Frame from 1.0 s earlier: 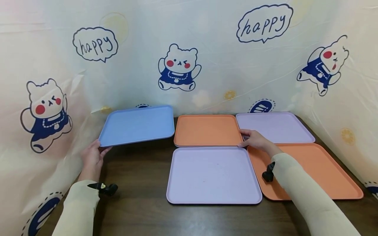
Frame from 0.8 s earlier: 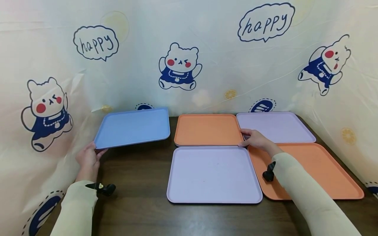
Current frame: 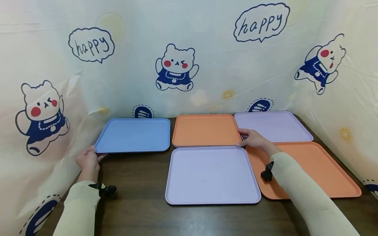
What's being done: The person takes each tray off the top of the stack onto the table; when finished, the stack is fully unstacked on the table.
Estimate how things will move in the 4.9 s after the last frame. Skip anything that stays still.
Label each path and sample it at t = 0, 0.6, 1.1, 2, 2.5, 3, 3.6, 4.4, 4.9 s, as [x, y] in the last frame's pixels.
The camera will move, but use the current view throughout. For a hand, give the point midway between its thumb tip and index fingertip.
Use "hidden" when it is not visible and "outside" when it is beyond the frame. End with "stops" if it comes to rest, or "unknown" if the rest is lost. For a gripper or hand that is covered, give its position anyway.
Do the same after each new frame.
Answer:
darker blue plastic tray: [135, 135] [138, 134] [139, 133] stops
left hand: [90, 147] [96, 146] [100, 146] [101, 146] [100, 142] [122, 132] [161, 130] [169, 137] [169, 137]

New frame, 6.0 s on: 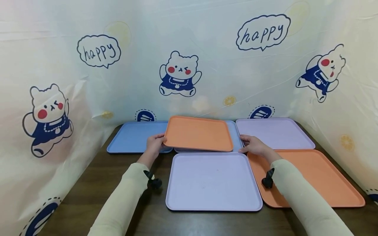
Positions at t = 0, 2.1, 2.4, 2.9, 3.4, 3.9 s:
orange plastic tray: [198, 133] hidden [124, 171] [125, 177] [126, 178] [127, 179]

